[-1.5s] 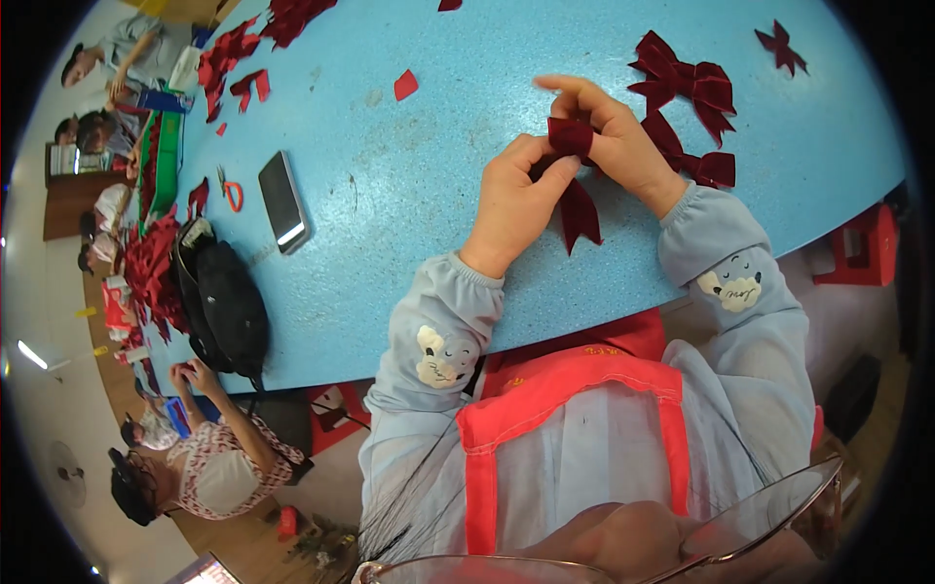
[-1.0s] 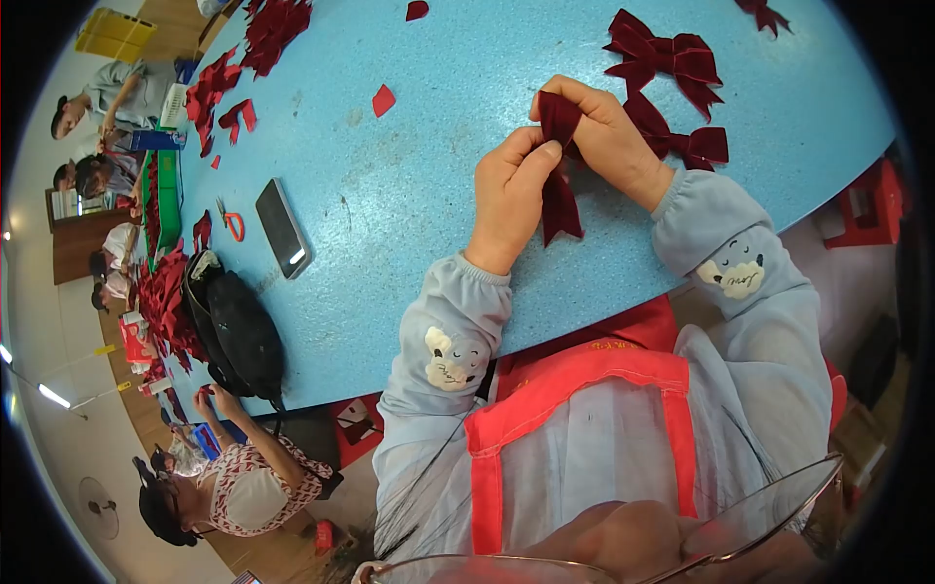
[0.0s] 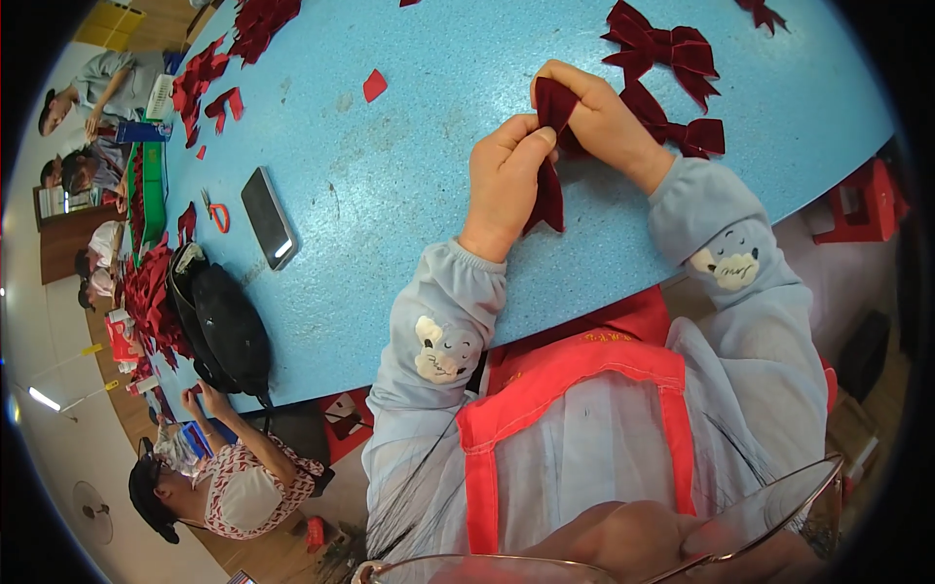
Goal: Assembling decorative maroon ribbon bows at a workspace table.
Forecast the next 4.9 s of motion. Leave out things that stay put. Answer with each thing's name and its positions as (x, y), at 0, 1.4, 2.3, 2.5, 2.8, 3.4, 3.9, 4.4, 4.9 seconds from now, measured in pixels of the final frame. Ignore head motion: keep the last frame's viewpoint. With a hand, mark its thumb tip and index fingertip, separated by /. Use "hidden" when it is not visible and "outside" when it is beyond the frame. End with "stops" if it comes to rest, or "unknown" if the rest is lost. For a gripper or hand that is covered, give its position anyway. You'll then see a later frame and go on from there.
maroon velvet ribbon bow: (554, 131) (549, 144) (506, 139) (501, 140) (499, 143) (510, 121) (508, 121) (521, 146) (505, 150)
left hand: (550, 133)/(561, 142) (540, 147)/(546, 160) (474, 144)/(459, 122) (519, 200)/(507, 171) (504, 204)/(490, 173) (501, 164)/(476, 118) (518, 223)/(479, 167) (515, 201)/(496, 157) (467, 168)/(457, 139)
right hand: (557, 99)/(550, 97) (556, 127)/(527, 113) (544, 140)/(519, 98) (541, 126)/(515, 91) (535, 130)/(511, 84) (575, 115)/(558, 60) (577, 160)/(559, 105) (566, 148)/(543, 110) (562, 108)/(545, 76)

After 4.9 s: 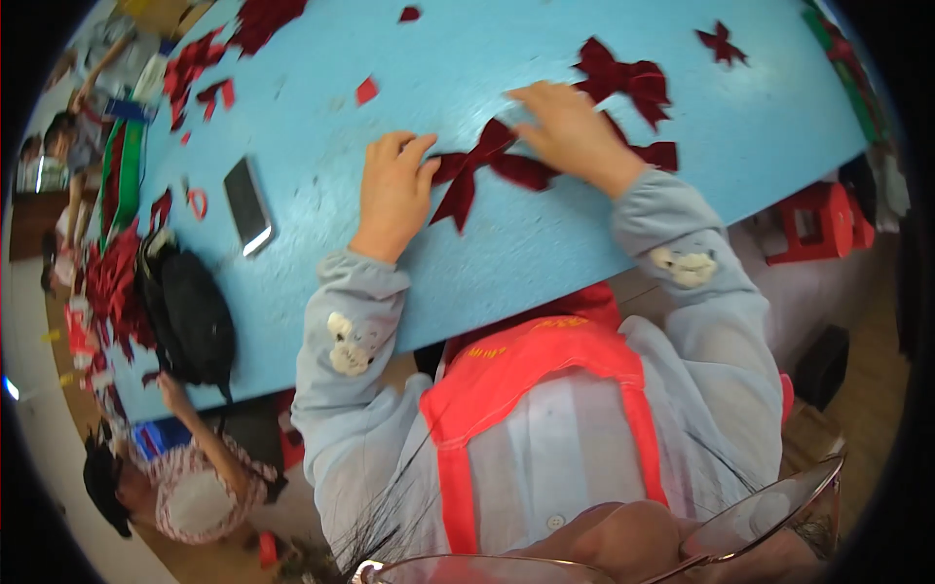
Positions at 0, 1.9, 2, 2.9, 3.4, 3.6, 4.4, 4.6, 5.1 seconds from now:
maroon velvet ribbon bow: (476, 159) (467, 216) (466, 215) (465, 213) (463, 216) (464, 219) (476, 215) (472, 211) (480, 192)
left hand: (442, 171)/(436, 144) (460, 245)/(465, 228) (458, 247)/(464, 230) (429, 230)/(433, 213) (439, 231)/(445, 214) (431, 220)/(432, 200) (462, 203)/(464, 191) (460, 190)/(459, 179) (474, 192)/(474, 185)
right hand: (530, 125)/(519, 96) (491, 182)/(481, 171) (492, 184)/(482, 174) (494, 216)/(469, 209) (498, 217)/(470, 215) (498, 215)/(471, 216) (488, 221)/(482, 202) (485, 218)/(482, 200) (488, 197)/(484, 182)

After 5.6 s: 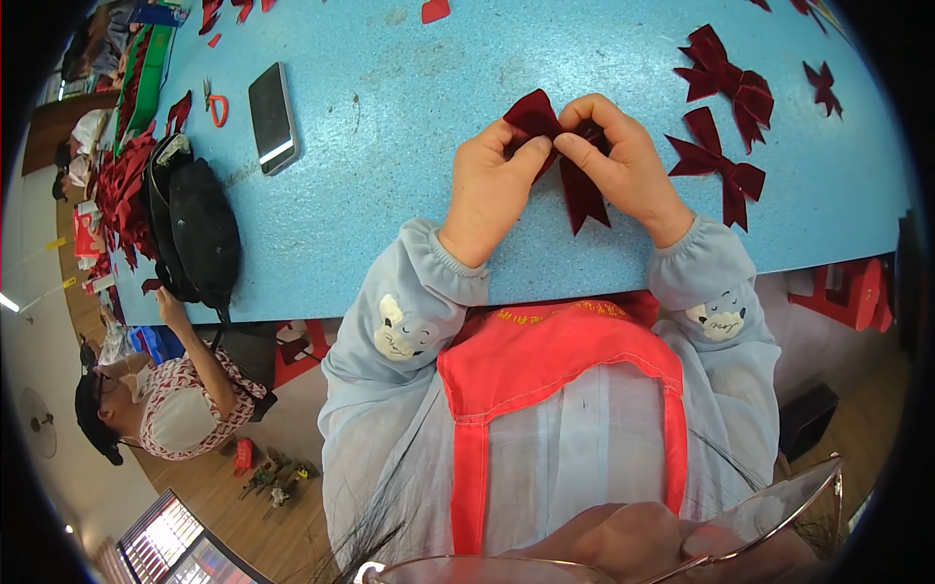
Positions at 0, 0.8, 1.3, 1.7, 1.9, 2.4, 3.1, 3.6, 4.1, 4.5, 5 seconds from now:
left hand: (549, 141)/(549, 135) (549, 154)/(554, 139) (549, 149)/(558, 141) (548, 144)/(560, 138) (557, 151)/(565, 143) (540, 133)/(554, 126) (535, 140)/(534, 102) (523, 154)/(518, 119) (526, 163)/(513, 123) (517, 163)/(509, 131) (530, 175)/(532, 144)
right hand: (567, 141)/(567, 127) (567, 161)/(571, 140) (568, 165)/(579, 145) (569, 161)/(579, 143) (574, 150)/(582, 135) (568, 146)/(572, 140) (571, 150)/(567, 132) (582, 148)/(572, 143) (570, 154)/(573, 143) (590, 154)/(596, 128) (588, 156)/(582, 139)

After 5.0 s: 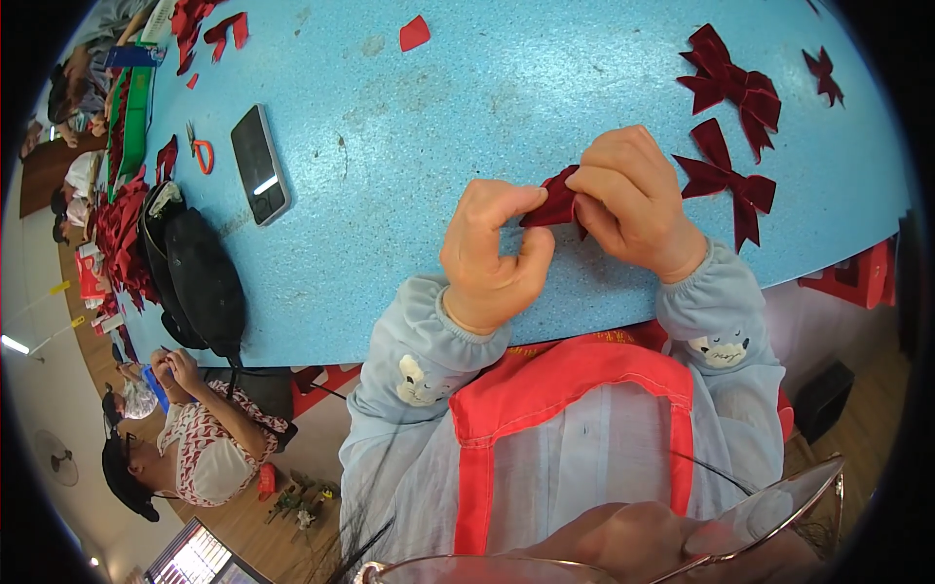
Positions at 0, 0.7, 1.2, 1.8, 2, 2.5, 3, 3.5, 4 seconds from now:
maroon velvet ribbon bow: (561, 199) (570, 211) (553, 184) (555, 181) (559, 169) (567, 168) (565, 178) (568, 171) (584, 136)
left hand: (532, 219)/(533, 192) (530, 221)/(540, 197) (533, 176)/(539, 167) (504, 156)/(537, 165) (483, 150)/(522, 152) (563, 162)/(562, 159) (542, 136)/(550, 134) (541, 110)/(550, 122) (567, 142)/(572, 137)
right hand: (592, 192)/(586, 180) (587, 204)/(585, 191) (571, 184)/(570, 177) (573, 186)/(568, 166) (584, 168)/(569, 132) (581, 161)/(579, 149) (577, 168)/(575, 159) (576, 162)/(565, 149) (607, 121)/(594, 99)

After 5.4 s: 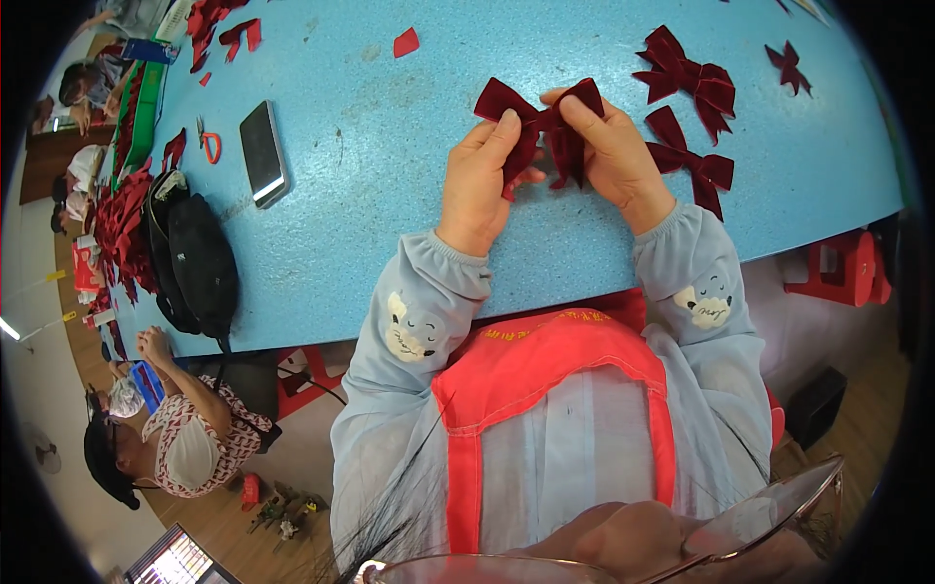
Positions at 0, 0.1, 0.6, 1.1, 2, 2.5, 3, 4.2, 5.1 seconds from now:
maroon velvet ribbon bow: (544, 120) (544, 122) (576, 97) (562, 119) (556, 118) (543, 144) (549, 147) (540, 141) (537, 128)
left hand: (511, 114)/(528, 119) (512, 113)/(531, 118) (547, 166)/(543, 157) (560, 126)/(557, 131) (551, 129)/(542, 116) (542, 145)/(536, 128) (542, 143)/(544, 135) (532, 157)/(542, 141) (528, 139)/(514, 132)
right hand: (572, 96)/(554, 91) (568, 101)/(551, 99) (600, 82)/(580, 80) (580, 96)/(566, 92) (566, 120)/(558, 107) (568, 137)/(560, 128) (563, 140)/(558, 127) (560, 133)/(565, 130) (555, 127)/(544, 116)

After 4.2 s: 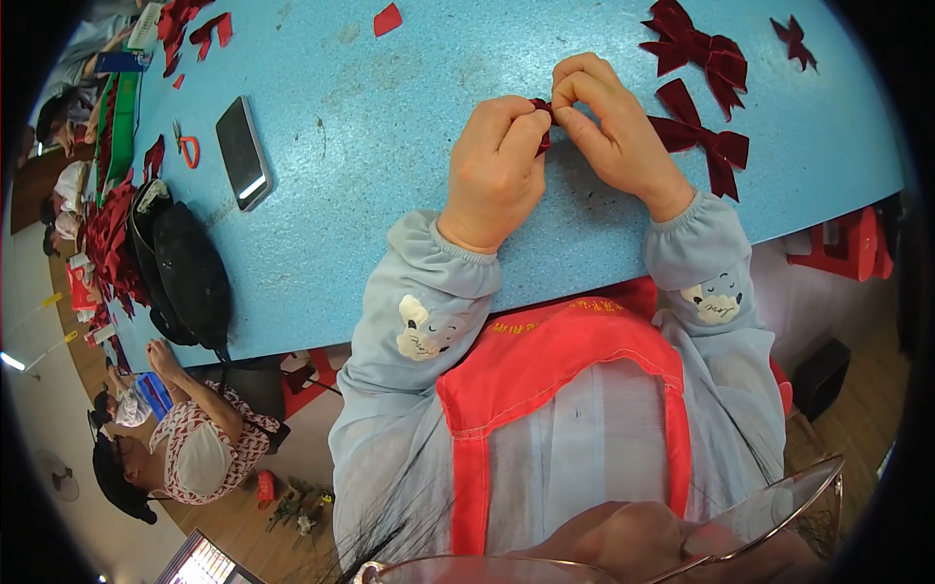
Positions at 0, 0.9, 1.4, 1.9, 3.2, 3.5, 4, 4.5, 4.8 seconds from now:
maroon velvet ribbon bow: (545, 120) (541, 105) (558, 122) (566, 120) (509, 87) (501, 128) (489, 137) stops
left hand: (536, 136)/(548, 120) (531, 117)/(515, 110) (547, 115)/(545, 111) (555, 118)/(548, 104) (478, 90)/(499, 94) (463, 132)/(445, 122) (521, 269)/(496, 201) (481, 195)/(487, 150) (476, 193)/(484, 141)
right hand: (567, 110)/(572, 106) (562, 103)/(548, 91) (567, 97)/(554, 78) (584, 72)/(563, 71) (561, 85)/(542, 76) (572, 114)/(566, 81) (528, 189)/(496, 133) (546, 160)/(504, 142) (542, 178)/(498, 165)

